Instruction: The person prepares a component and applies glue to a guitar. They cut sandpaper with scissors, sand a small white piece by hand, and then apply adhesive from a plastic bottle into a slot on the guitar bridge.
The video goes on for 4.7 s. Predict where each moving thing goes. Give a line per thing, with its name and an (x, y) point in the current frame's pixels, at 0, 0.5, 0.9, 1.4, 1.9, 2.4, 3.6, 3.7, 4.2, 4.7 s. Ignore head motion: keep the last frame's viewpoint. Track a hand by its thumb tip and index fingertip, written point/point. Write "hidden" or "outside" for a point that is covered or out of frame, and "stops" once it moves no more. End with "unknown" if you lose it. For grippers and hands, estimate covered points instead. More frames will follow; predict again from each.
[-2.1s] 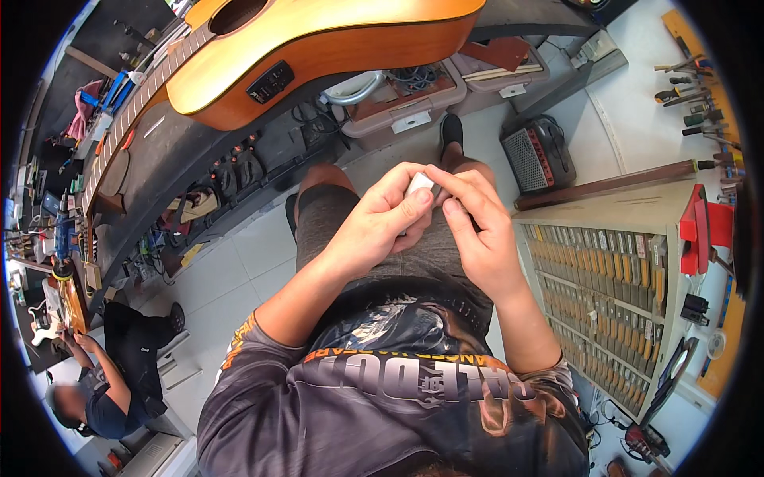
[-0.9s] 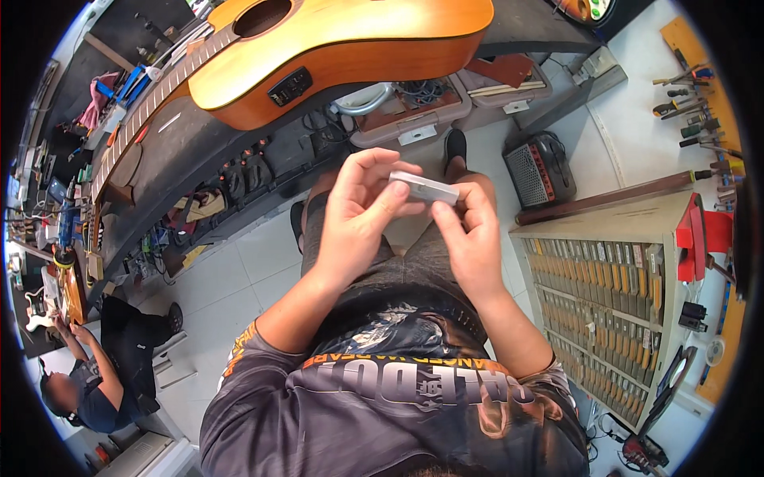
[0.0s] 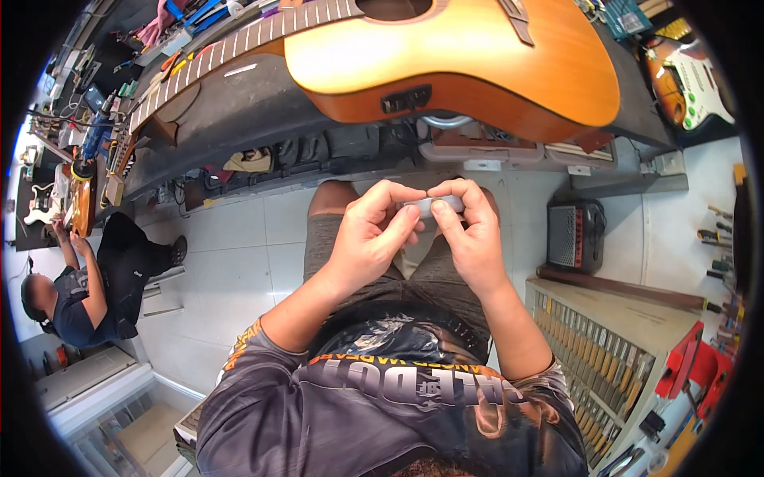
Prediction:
small silver-grey block: (431, 206) (372, 191) (380, 217) (385, 238) (392, 229) (390, 223) (395, 231) (397, 231) (387, 227) (374, 230)
left hand: (416, 206)/(421, 196) (356, 195)/(360, 182) (363, 223)/(369, 213) (373, 239)/(379, 231) (377, 229)/(384, 221) (378, 222)/(384, 215) (389, 231)/(392, 222) (389, 234)/(393, 225) (360, 234)/(371, 216) (368, 230)/(372, 233)
right hand: (433, 204)/(433, 194) (384, 185)/(378, 173) (378, 214)/(377, 201) (390, 224)/(392, 220) (396, 226)/(393, 216) (394, 215)/(395, 211) (399, 214)/(402, 214) (400, 211)/(403, 215) (405, 195)/(414, 174) (373, 224)/(365, 216)

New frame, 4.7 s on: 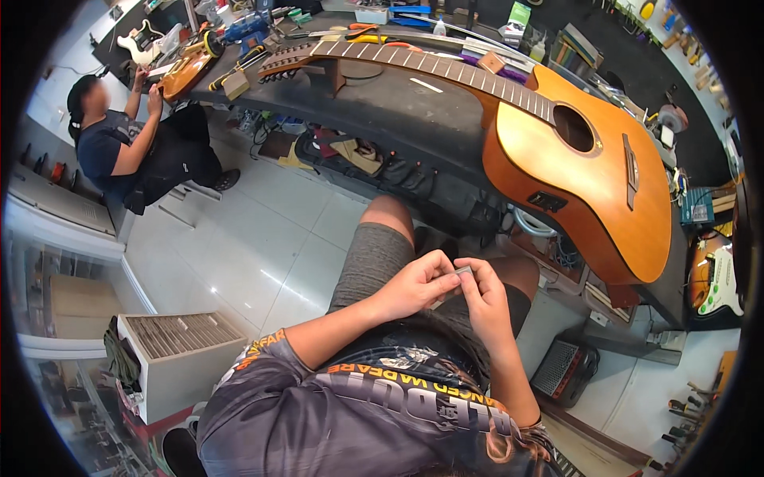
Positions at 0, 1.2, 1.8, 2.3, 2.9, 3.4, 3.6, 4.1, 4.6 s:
small silver-grey block: (460, 274) (486, 266) (480, 268) (471, 274) (450, 265) (414, 146) (426, 138) stops
left hand: (457, 272)/(455, 276) (495, 252)/(491, 259) (487, 247)/(477, 259) (471, 270)/(471, 268) (442, 272)/(458, 261) (409, 138)/(408, 139) (423, 132)/(419, 130) (417, 132)/(400, 137) (416, 132)/(409, 129)
right hand: (463, 269)/(457, 260) (496, 271)/(494, 257) (483, 273)/(482, 259) (484, 267)/(482, 256) (469, 259)/(465, 248) (536, 110)/(535, 113) (555, 48)/(560, 52) (553, 86)/(564, 91) (551, 64)/(559, 75)

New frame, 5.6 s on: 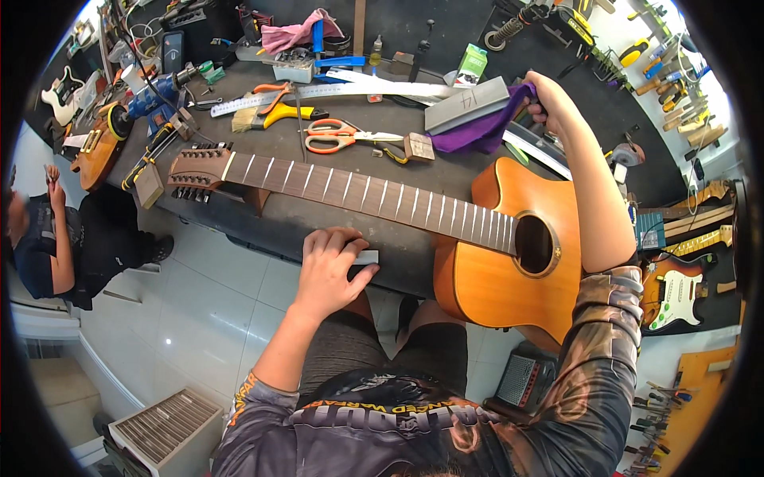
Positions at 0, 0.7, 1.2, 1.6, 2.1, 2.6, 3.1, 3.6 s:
purple cloth: (483, 126) (494, 128) (556, 114) (652, 164) (667, 248) (646, 290) (613, 290) (613, 287)
grey aluminium sanding beam: (467, 106) (462, 110) (449, 91) (478, 108) (469, 131) (446, 125) (445, 124) (455, 120)
left hand: (372, 265)/(363, 243) (471, 129)/(489, 78) (452, 99)/(466, 62) (464, 117)/(477, 98) (460, 132)/(467, 123) (464, 120)/(480, 117) (460, 115)/(470, 110) (482, 111)/(467, 92)
right hand: (525, 76)/(525, 87) (520, 95)/(516, 103) (588, 89)/(582, 93) (694, 153)/(687, 136) (720, 272)/(718, 258) (681, 301)/(674, 300) (614, 296)/(612, 296) (612, 297)/(608, 296)

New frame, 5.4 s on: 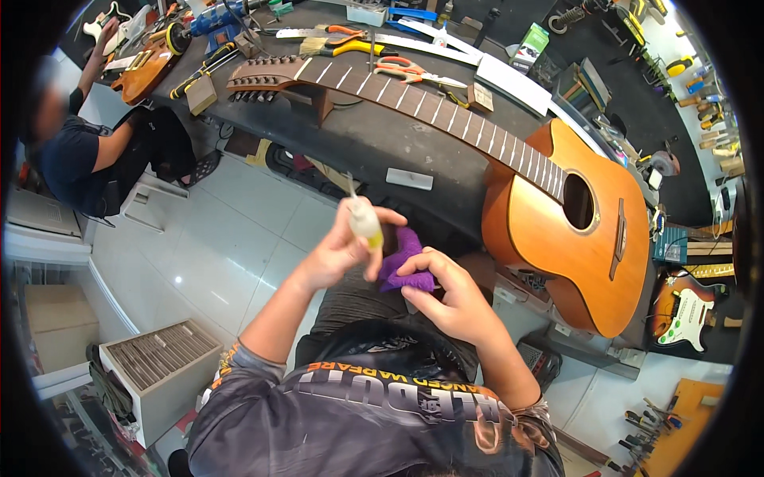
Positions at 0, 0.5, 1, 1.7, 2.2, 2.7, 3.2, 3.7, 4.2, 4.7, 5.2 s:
purple cloth: (406, 265) (412, 278) (425, 269) (434, 249) (438, 249) (429, 212) (421, 209) (420, 204) (418, 206) (416, 211) (415, 214)
plastic glue bottle with yellow label: (364, 222) (389, 246) (406, 242) (400, 247) (404, 251) (347, 186) (352, 168) (355, 171) (356, 172) (352, 174) (350, 175)
left hand: (363, 235)/(376, 203) (392, 257)/(392, 229) (409, 254)/(409, 226) (409, 256)/(407, 230) (407, 259)/(414, 234) (352, 192)/(349, 169) (359, 181)/(355, 162) (365, 183)/(359, 165) (364, 183)/(359, 167) stops
right hand: (408, 293)/(406, 272) (408, 291)/(413, 262) (416, 281)/(421, 263) (437, 250)/(437, 246) (453, 237)/(444, 240) (441, 197)/(442, 188) (425, 196)/(431, 187) (409, 198)/(432, 191) (425, 190)/(432, 184) stops

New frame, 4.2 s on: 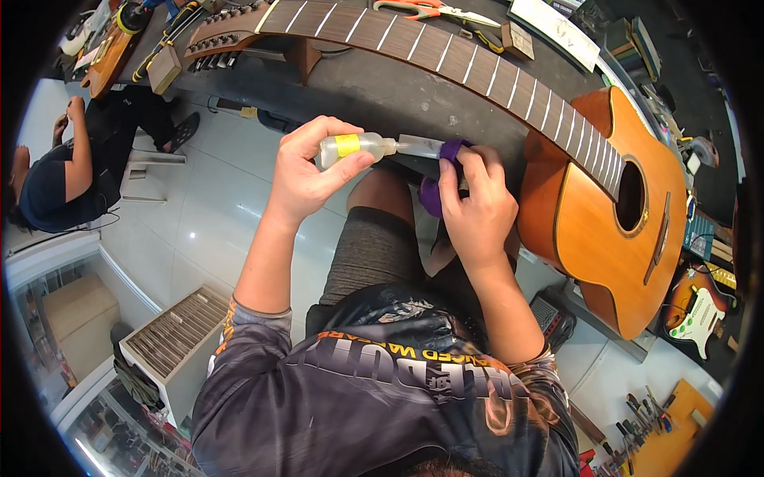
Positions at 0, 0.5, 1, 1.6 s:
purple cloth: (439, 179) (436, 186) (434, 188) (421, 189)
plastic glue bottle with yellow label: (355, 149) (351, 151) (349, 152) (348, 134)
left hand: (368, 154)/(360, 132) (363, 153)/(356, 133) (361, 154)/(356, 135) (312, 130)/(355, 120)
right hand: (448, 158)/(458, 151) (453, 161)/(456, 147) (454, 162)/(454, 147) (442, 162)/(439, 153)

